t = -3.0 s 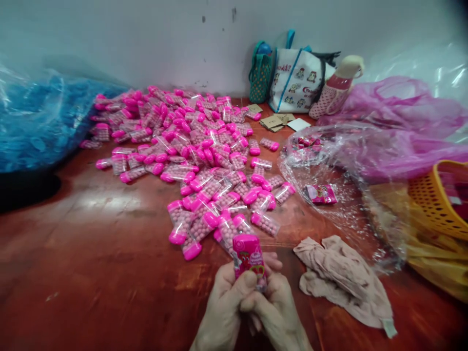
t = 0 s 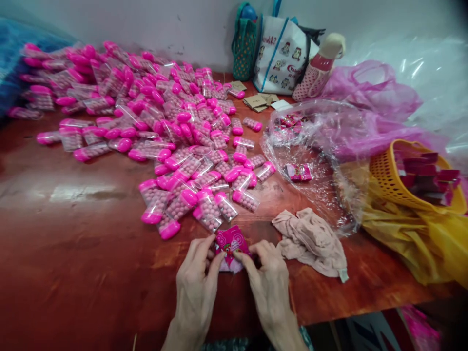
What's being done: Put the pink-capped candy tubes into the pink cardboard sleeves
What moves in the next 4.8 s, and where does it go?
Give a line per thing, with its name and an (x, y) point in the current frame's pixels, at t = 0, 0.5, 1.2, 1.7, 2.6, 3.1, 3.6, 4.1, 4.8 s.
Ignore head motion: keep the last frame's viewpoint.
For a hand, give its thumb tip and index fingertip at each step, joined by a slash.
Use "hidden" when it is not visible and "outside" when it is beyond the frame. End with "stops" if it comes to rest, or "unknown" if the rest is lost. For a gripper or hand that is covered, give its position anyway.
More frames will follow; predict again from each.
pink printed sleeve: (232, 248) (232, 247) (232, 249) (220, 244) (202, 261) (203, 249) (198, 255) (197, 253) (185, 253)
left hand: (220, 250)/(218, 237) (226, 249)/(220, 234) (234, 247)/(235, 255) (219, 243)/(219, 247) (211, 240)/(210, 245) (209, 237)/(206, 245) (211, 249)/(209, 258) (195, 234)/(198, 241) (186, 239)/(188, 241)
right hand: (239, 252)/(242, 260) (251, 246)/(247, 250) (229, 267)/(233, 277) (220, 256)/(220, 280) (210, 250)/(216, 281) (218, 245)/(218, 269) (217, 252)/(221, 282) (228, 242)/(224, 263) (218, 250)/(209, 245)

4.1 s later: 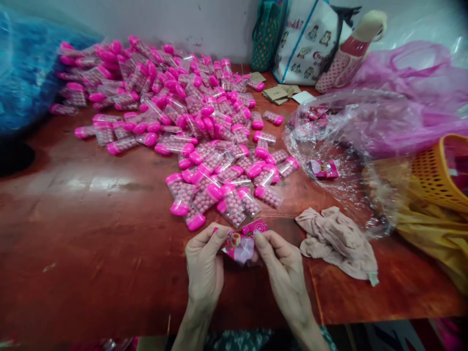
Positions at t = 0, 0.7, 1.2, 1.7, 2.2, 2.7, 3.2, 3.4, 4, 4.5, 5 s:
pink printed sleeve: (235, 245) (227, 245) (192, 230) (192, 225) (194, 219) (195, 211) (195, 210) (192, 205) (194, 206) (205, 205) (203, 203)
pink-capped candy tube: (233, 203) (233, 203) (231, 197) (227, 233) (227, 238) (231, 234) (230, 240) (225, 238) (226, 237) (232, 230) (230, 230)
left hand: (226, 227)/(228, 233) (218, 231)/(220, 233) (175, 217)/(178, 220) (181, 215)/(182, 217) (199, 212)/(193, 204) (210, 220)/(222, 213) (212, 226)/(225, 223) (207, 209)/(219, 210) (205, 210)/(221, 210) (218, 210)/(234, 211) (219, 207)/(236, 211)
right hand: (258, 236)/(254, 257) (247, 244)/(238, 237) (230, 203)/(233, 206) (224, 243)/(232, 241) (228, 245)/(228, 239) (233, 252)/(235, 230) (229, 252)/(223, 237) (228, 250)/(226, 231) (224, 247)/(219, 232) (233, 240)/(231, 225) (235, 237)/(227, 227)

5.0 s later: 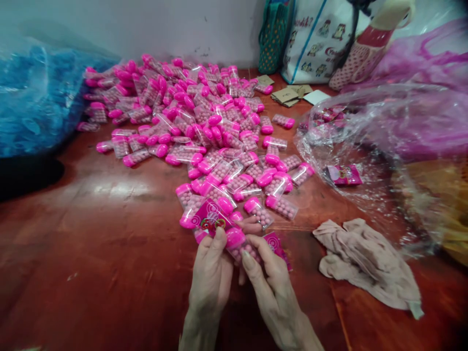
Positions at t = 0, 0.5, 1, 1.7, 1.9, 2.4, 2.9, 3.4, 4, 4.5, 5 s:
pink printed sleeve: (211, 219) (225, 226) (212, 222) (212, 225) (216, 222) (229, 220) (248, 225) (249, 238) (232, 238) (244, 224) (263, 225)
pink-capped candy tube: (241, 247) (253, 258) (241, 253) (240, 253) (243, 249) (250, 250) (260, 267) (261, 289) (249, 280) (255, 265) (255, 272)
left hand: (228, 223)/(247, 228) (242, 233)/(263, 231) (212, 220)/(242, 222) (219, 226)/(243, 229) (227, 227)/(245, 224) (243, 235)/(251, 226) (248, 256)/(252, 245) (242, 260)/(256, 243) (231, 264)/(247, 245) (239, 252)/(251, 240) (251, 260)/(264, 258)
right hand: (246, 255)/(238, 242) (255, 274)/(251, 247) (247, 264)/(242, 241) (247, 261)/(241, 243) (248, 255)/(240, 242) (254, 257)/(249, 242) (265, 266)/(252, 264) (271, 275)/(260, 290) (251, 282)/(248, 281) (262, 272)/(252, 272) (276, 275)/(280, 248)

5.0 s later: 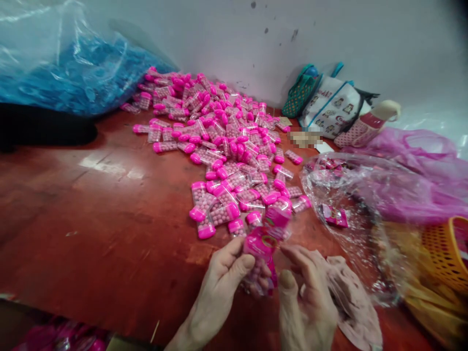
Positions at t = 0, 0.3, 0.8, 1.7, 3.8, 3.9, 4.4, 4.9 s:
pink printed sleeve: (271, 229) (297, 251) (297, 250) (260, 246) hidden hidden hidden hidden
pink printed sleeve: (263, 265) (263, 265) (263, 265) (263, 265) (263, 265) (258, 270) (260, 270) (284, 276)
left hand: (256, 254)/(266, 257) (271, 274)/(274, 264) (274, 276)/(278, 265) (249, 247)/(251, 237) (186, 291)/(192, 284) (230, 282)/(236, 279) (252, 278)/(251, 273) (267, 282)/(265, 261)
right hand: (277, 267)/(279, 253) (276, 252)/(266, 264) (276, 249)/(272, 254) (246, 256)/(243, 252) (301, 270)/(303, 265) (273, 269)/(275, 276) (279, 272)/(268, 278) (300, 275)/(291, 289)

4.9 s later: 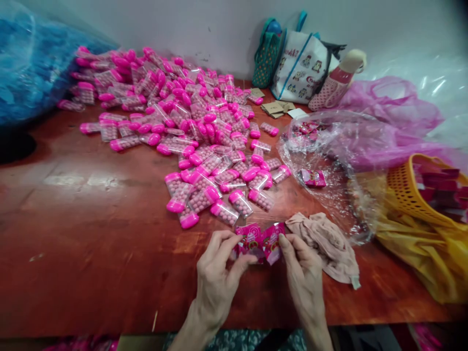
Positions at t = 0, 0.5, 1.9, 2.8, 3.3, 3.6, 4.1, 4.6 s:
pink printed sleeve: (272, 243) (246, 238) (224, 240) (221, 241) (190, 234) (181, 231) (184, 226) (189, 218)
pink-capped candy tube: (224, 213) (224, 213) (224, 213) (224, 213) (224, 213) (223, 212) (219, 234) (220, 237)
left hand: (253, 252)/(248, 234) (245, 235)/(246, 246) (218, 232)/(212, 226) (210, 232)/(213, 240) (185, 222)/(182, 222) (172, 219)/(176, 219) (178, 217)/(178, 217) (194, 212)/(188, 206)
right hand: (283, 238)/(277, 252) (246, 248)/(242, 260) (233, 245)/(224, 241) (238, 242)/(230, 245) (239, 217)/(236, 218) (224, 217)/(222, 212) (215, 245)/(224, 233) (217, 245)/(223, 233)

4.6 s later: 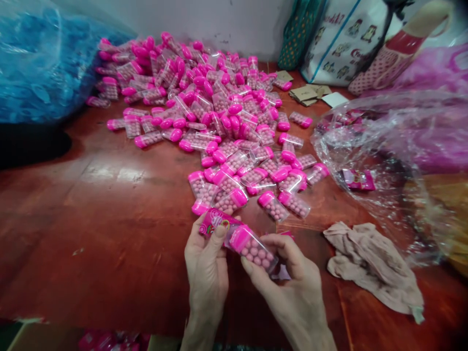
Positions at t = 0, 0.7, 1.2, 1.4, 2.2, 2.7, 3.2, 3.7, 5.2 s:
pink printed sleeve: (219, 227) (228, 218) (223, 218) (224, 216) (238, 214) (235, 215) (228, 213) (266, 213) (283, 218)
pink-capped candy tube: (253, 250) (259, 249) (256, 247) (256, 248) (263, 240) (258, 244) (247, 238) (258, 244) (262, 239)
left hand: (225, 221)/(216, 212) (236, 225)/(251, 226) (229, 217)/(244, 220) (231, 217)/(245, 219) (244, 225)/(253, 219) (244, 227)/(254, 219) (244, 230)/(251, 225) (265, 248)/(268, 253) (268, 246)/(270, 254)
right hand: (250, 260)/(258, 247) (252, 259)/(265, 245) (255, 261)/(263, 246) (254, 259)/(259, 246) (255, 253)/(268, 237) (249, 258)/(263, 240) (268, 254)/(272, 230) (265, 231)/(259, 230) (269, 239)/(262, 238)

